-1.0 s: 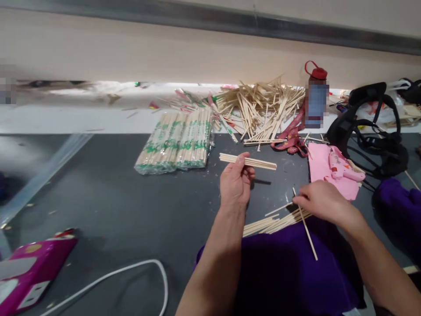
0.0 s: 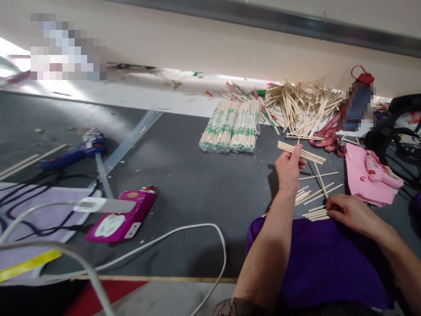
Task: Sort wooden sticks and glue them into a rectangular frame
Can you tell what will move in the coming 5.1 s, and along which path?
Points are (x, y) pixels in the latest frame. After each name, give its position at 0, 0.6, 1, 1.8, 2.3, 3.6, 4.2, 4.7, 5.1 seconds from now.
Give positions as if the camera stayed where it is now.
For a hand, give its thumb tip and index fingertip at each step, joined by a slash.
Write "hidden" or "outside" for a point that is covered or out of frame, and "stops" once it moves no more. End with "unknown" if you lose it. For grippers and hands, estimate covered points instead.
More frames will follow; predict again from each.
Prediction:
small bundle of wooden sticks: (301, 153) (295, 151) (286, 149) (289, 144) (296, 150) (286, 154) stops
long wooden stick: (321, 180) (338, 195) stops
left hand: (300, 144)/(301, 148) (296, 142)/(294, 144) (292, 143)/(293, 147) (291, 137)/(288, 141) (299, 143)/(297, 147) (291, 142)/(289, 148) stops
right hand: (332, 211)/(329, 214) (305, 229)/(303, 235) (333, 139)/(312, 165) (311, 169)/(310, 167) (318, 161)/(316, 166) (303, 146)/(302, 149) (297, 128)/(296, 129) (299, 123)/(297, 124) (300, 122)/(299, 123)

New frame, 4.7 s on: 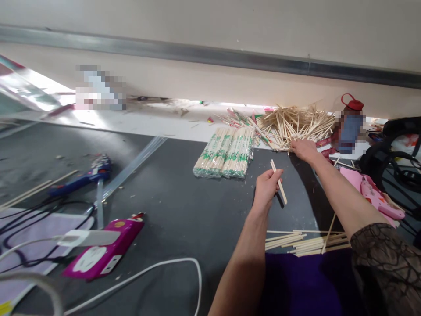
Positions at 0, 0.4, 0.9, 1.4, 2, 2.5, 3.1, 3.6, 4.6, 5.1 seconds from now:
small bundle of wooden sticks: (279, 182) (279, 182) (279, 181) (280, 181) (286, 186) (279, 182) (281, 181) (283, 181) (282, 186) (295, 196)
left hand: (283, 170)/(283, 175) (283, 170)/(283, 175) (283, 168)/(282, 174) (285, 169)/(283, 176) (293, 176)/(289, 182) (285, 172)/(281, 177) (287, 172)/(283, 176) (288, 172)/(284, 177) (288, 174)/(285, 183) (297, 203)/(298, 202)
right hand: (293, 147)/(293, 147) (295, 146)/(294, 146) (300, 159)/(299, 160) (296, 171)/(295, 168) (288, 193)/(287, 191) (318, 194)/(314, 183) (347, 162)/(344, 163) (331, 172)/(327, 174) (299, 185)/(300, 188) (306, 179)/(305, 181)

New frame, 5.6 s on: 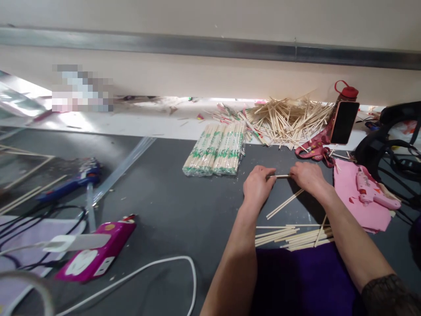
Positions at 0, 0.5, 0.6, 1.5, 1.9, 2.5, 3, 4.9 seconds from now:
small bundle of wooden sticks: (285, 204) (285, 204) (285, 204) (285, 204) (285, 204) (285, 204) (285, 204) (283, 194)
short wooden stick: (282, 176) (284, 175) (284, 175) (273, 169) (274, 172) (284, 170) stops
short wooden stick: (286, 176) (290, 166) (289, 167) (296, 172) (302, 171) (310, 181) (312, 184) (309, 181)
left hand: (273, 176)/(273, 169) (275, 178)/(274, 174) (275, 177)/(275, 176) (263, 177)/(266, 176) (262, 179)/(266, 178) (270, 171)/(274, 172) (272, 170)/(276, 170) unknown
right hand: (294, 174)/(294, 175) (297, 166)/(297, 170) (297, 166)/(296, 170) (304, 171)/(302, 174) (308, 175)/(306, 174) (312, 182)/(312, 181) (309, 173)/(311, 174) (290, 197)/(284, 194)

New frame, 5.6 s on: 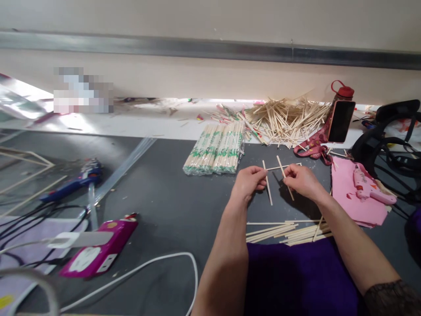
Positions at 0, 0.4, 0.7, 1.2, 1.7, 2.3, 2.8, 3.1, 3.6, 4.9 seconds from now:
short wooden stick: (268, 183) (266, 191) stops
short wooden stick: (285, 178) (287, 178) (288, 177) (296, 184) (288, 202) (289, 209) stops
left hand: (270, 172)/(266, 174) (267, 180)/(265, 181) stops
right hand: (286, 181)/(284, 180) (287, 180)/(285, 178) (289, 178)/(287, 177) (298, 184)/(296, 184) (295, 199)/(292, 201) (296, 201)/(292, 201) (307, 179)/(308, 178) (308, 179)/(307, 179) (308, 178)/(307, 178) (311, 175)/(310, 177)

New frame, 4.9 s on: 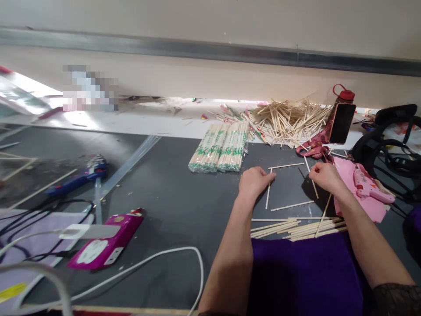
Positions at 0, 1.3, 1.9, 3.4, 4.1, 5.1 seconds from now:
short wooden stick: (311, 177) (291, 172) (297, 172) (313, 182) (315, 186) (315, 186)
short wooden stick: (269, 189) (287, 172) (294, 173) (270, 187) (270, 188) (269, 183)
left hand: (270, 176)/(266, 179) (288, 172)/(287, 175) (294, 175)/(292, 177) (270, 183)/(270, 176) (268, 184)/(269, 176) (267, 178)/(270, 172)
right hand: (312, 174)/(312, 176) (291, 174)/(287, 177) (294, 177)/(292, 182) (312, 183)/(309, 176) (302, 161)/(299, 162) (299, 161)/(298, 163)

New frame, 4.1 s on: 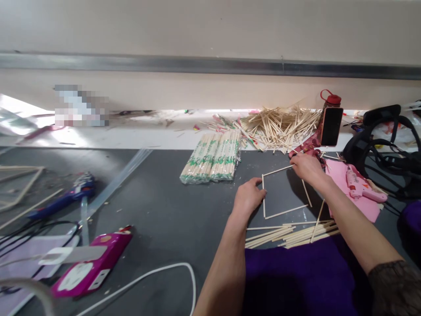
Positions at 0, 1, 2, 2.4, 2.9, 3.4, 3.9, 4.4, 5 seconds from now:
short wooden stick: (279, 170) (279, 168) (275, 165) (275, 161) (281, 169) (284, 159) (293, 161) (284, 166) (283, 169)
short wooden stick: (264, 196) (263, 190) (263, 189) stops
left hand: (262, 192)/(263, 183) (261, 186)/(264, 180) (263, 165)/(261, 163) (259, 155)/(257, 155) (264, 168)/(263, 168) (259, 168)/(259, 174) (261, 178)/(262, 180) (260, 178)/(258, 181) (261, 188)/(262, 189)
right hand: (295, 166)/(293, 167) (292, 166)/(291, 168) (285, 167)/(282, 169) (283, 169)/(280, 171) (290, 175)/(287, 178) (290, 168)/(288, 173) (303, 165)/(301, 169) (293, 165)/(291, 167) (292, 169)/(290, 170)

